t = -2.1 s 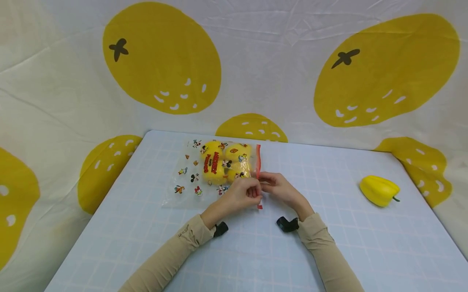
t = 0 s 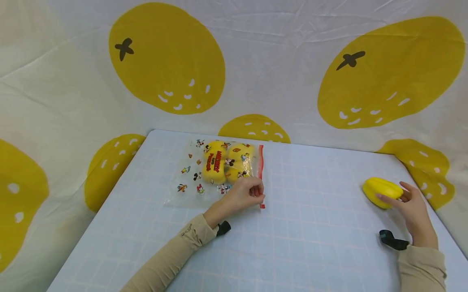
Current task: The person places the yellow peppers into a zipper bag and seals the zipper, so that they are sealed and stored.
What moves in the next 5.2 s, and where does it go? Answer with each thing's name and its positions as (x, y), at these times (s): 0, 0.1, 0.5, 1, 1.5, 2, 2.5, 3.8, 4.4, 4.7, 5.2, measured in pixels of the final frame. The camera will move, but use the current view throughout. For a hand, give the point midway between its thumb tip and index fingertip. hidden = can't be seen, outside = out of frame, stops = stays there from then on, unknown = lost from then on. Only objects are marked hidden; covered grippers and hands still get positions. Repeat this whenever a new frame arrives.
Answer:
yellow bell pepper: (382, 192) (382, 192) (384, 191) (364, 170) (314, 159) (274, 172) (267, 176) (252, 174) (244, 175) stops
yellow bell pepper: (238, 171) (238, 171) (238, 171) (238, 171) (238, 171) (238, 171) (238, 171) (223, 172) (214, 174) stops
right hand: (395, 188) (393, 190) (393, 191) (369, 170) (318, 158) (276, 172) (268, 177) (268, 181) (262, 183) (265, 181) (261, 182)

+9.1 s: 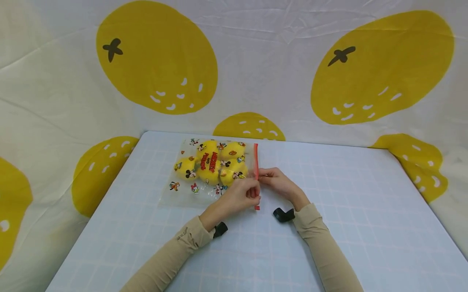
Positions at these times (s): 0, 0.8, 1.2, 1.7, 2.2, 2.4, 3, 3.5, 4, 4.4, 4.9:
yellow bell pepper: (233, 173) (232, 174) (229, 181) stops
left hand: (258, 199) (257, 197) (256, 197) (257, 197) (257, 198) (258, 199) (255, 228) (256, 209) (244, 216) (251, 204) (252, 206)
right hand: (253, 177) (249, 175) (248, 180) (247, 186) (249, 182) (250, 180) (260, 188) (258, 205) stops

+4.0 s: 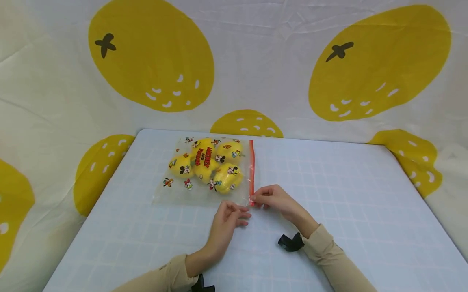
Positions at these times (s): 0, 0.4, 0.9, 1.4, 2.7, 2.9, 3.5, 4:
left hand: (241, 211) (248, 199) (249, 202) stops
right hand: (252, 201) (253, 202) (251, 201) (250, 201) (249, 196) (250, 195) (250, 197) (249, 180)

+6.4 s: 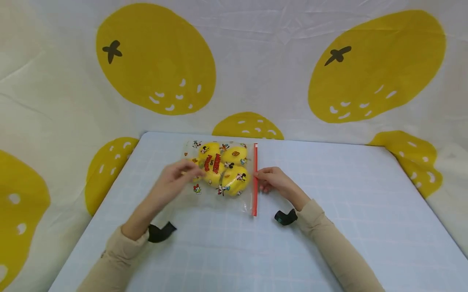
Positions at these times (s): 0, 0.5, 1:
left hand: (201, 177) (181, 168) unknown

